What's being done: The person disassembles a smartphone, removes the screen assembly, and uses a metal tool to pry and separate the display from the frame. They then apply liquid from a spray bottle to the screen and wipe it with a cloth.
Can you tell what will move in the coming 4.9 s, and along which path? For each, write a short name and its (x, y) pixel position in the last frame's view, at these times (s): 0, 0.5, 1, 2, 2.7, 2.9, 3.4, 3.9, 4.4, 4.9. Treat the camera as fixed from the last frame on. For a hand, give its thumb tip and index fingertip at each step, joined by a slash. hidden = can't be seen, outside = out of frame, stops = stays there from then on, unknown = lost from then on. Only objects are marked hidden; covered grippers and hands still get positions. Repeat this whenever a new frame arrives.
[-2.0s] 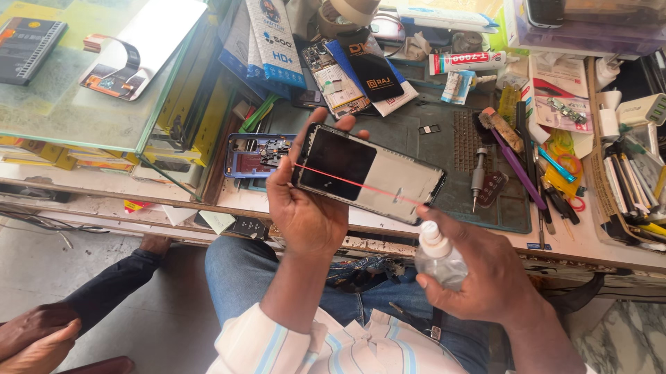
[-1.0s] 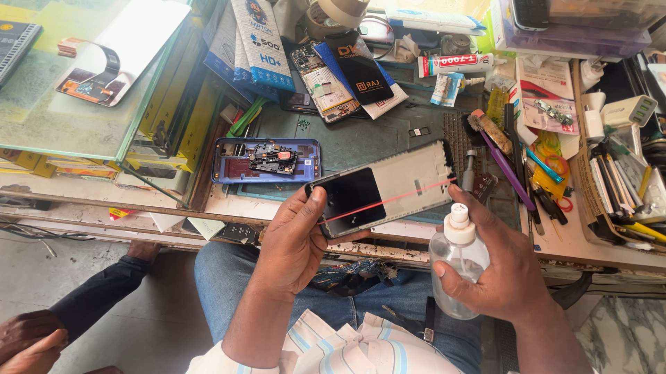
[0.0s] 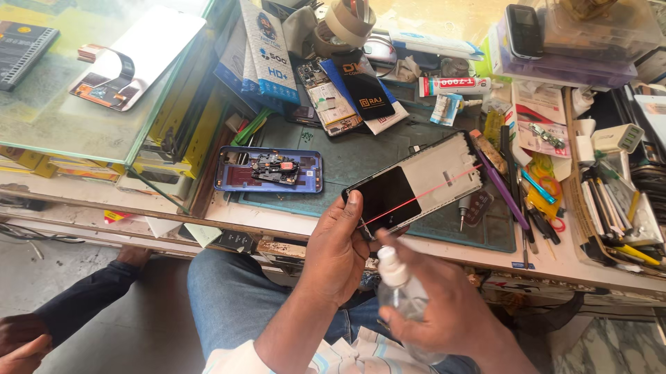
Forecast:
phone frame with red rubber band: (413, 185) (406, 187) (403, 184) (403, 182) (390, 198) (387, 203) (389, 211) (393, 201) (404, 198) (401, 191)
clear spray bottle: (407, 303) (404, 292) (398, 304) (453, 281) outside outside outside outside stops
silver precision screwdriver: (464, 203) (464, 203) (464, 203) (464, 203) (464, 203) (464, 203) (464, 203) (464, 203) (501, 159) (495, 160)
left hand: (349, 195)/(376, 193) (360, 200)/(380, 194) (357, 202)/(380, 194) (352, 196)/(373, 187) (342, 203)/(357, 193) (341, 211)/(356, 196) (348, 214)/(364, 197) (353, 190)/(367, 176) (378, 179)/(377, 173) (384, 214)/(351, 143)
right hand: (387, 312)/(388, 229) (381, 286)/(394, 222) (379, 310)/(378, 228) (424, 274)/(438, 198) outside outside outside (538, 166)/(541, 153) (508, 176)/(521, 157) (500, 174)/(511, 163)

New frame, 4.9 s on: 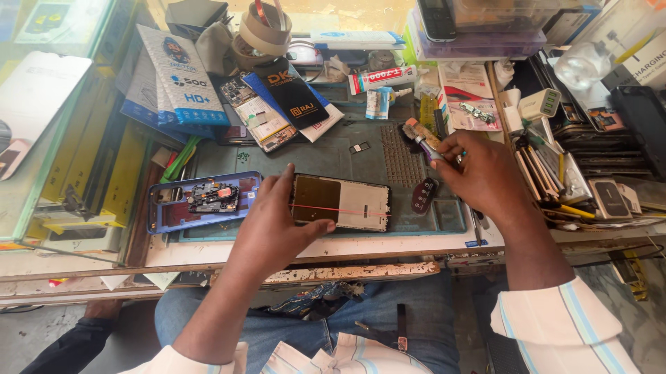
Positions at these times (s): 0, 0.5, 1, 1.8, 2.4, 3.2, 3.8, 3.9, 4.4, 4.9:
left hand: (329, 228)/(284, 163) (322, 232)/(299, 172) (323, 236)/(299, 179) (323, 233)/(293, 180) (316, 241)/(296, 199) (324, 253)/(308, 209) (329, 254)/(324, 227) (330, 252)/(322, 225) (327, 251)/(318, 220) (325, 247)/(316, 220)
right hand: (438, 166)/(446, 154) (439, 145)/(446, 128) (485, 208)/(483, 195) (485, 194)/(485, 178) (413, 186)/(420, 170) (409, 209)/(412, 202) (453, 158)/(451, 155) (465, 132)/(461, 127) (449, 111)/(451, 101) (450, 150)/(441, 136)

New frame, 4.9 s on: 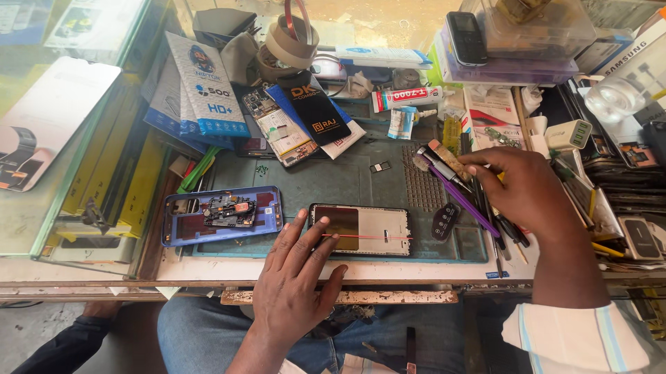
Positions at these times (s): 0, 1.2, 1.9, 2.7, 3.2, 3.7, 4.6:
left hand: (341, 267)/(333, 238) (336, 263)/(331, 235) (335, 260)/(329, 238) (332, 268)/(329, 255) (324, 277)/(325, 268) (299, 274)/(297, 259) (297, 275)/(296, 264)
right hand: (473, 171)/(465, 156) (478, 201)/(493, 194) (474, 189)/(485, 177) (403, 171)/(408, 170) (409, 176)/(414, 173) (406, 170)/(412, 166) (405, 171)/(410, 168)

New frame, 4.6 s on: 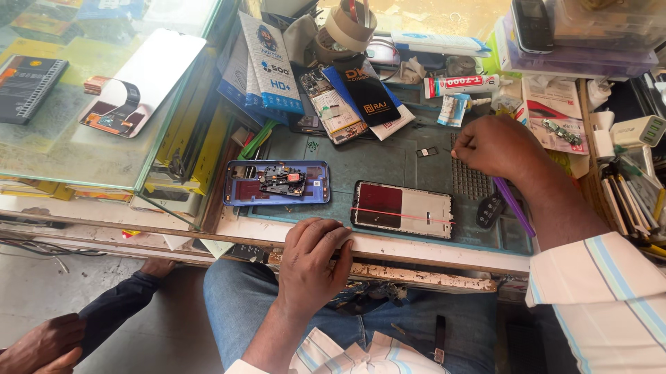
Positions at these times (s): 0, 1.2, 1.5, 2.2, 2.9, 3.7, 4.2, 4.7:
small thin metal blade: hidden hidden hidden (378, 204) (360, 211) (357, 216) (357, 215) (356, 222)
right hand: (456, 156)/(461, 154) (452, 156)/(463, 151) (455, 154)/(463, 148) (380, 215)/(378, 190) (363, 218)/(364, 211) (364, 223)/(362, 212) (366, 219)/(364, 210) (364, 225)/(363, 217)

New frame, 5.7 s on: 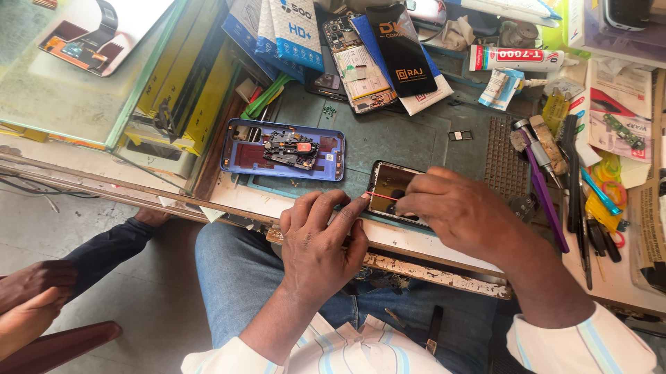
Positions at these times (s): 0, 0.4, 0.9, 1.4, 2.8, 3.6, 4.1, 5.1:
left hand: (353, 225)/(363, 196) (381, 223)/(360, 206) (383, 222)/(360, 205) stops
right hand: (421, 217)/(402, 206) (468, 230)/(443, 222) (513, 237)/(475, 230) (516, 232)/(512, 222) (386, 174)/(392, 167) (387, 166)/(395, 164) (387, 170)/(393, 166) (387, 174)/(390, 167)

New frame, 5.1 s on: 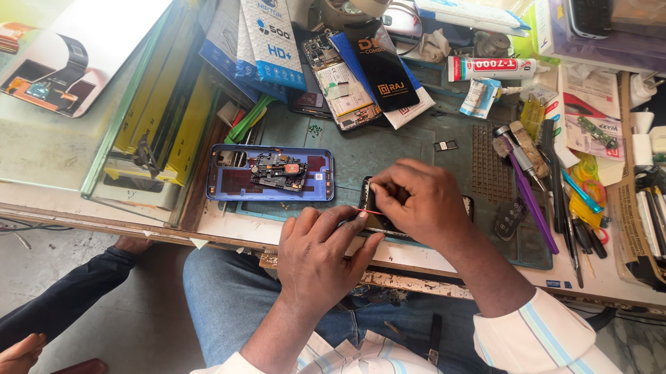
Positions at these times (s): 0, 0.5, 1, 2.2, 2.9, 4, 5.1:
phone frame with red rubber band: (416, 211) (416, 211) (417, 211) (416, 212) (418, 212) (414, 217) (403, 220)
small thin metal blade: (369, 188) (367, 196) (368, 191) (371, 183) hidden hidden (385, 242)
left hand: (377, 237)/(360, 218) (378, 237)/(361, 218) (378, 237)/(360, 218) (378, 238)/(361, 221) (379, 236)/(361, 221) (415, 323)/(371, 247) (374, 275)/(359, 248)
right hand: (375, 192)/(378, 185) (372, 195)/(376, 189) (373, 193)/(376, 188) (376, 183)/(386, 184) (385, 183)/(399, 185) (459, 190)/(462, 183) (393, 247)/(396, 240)

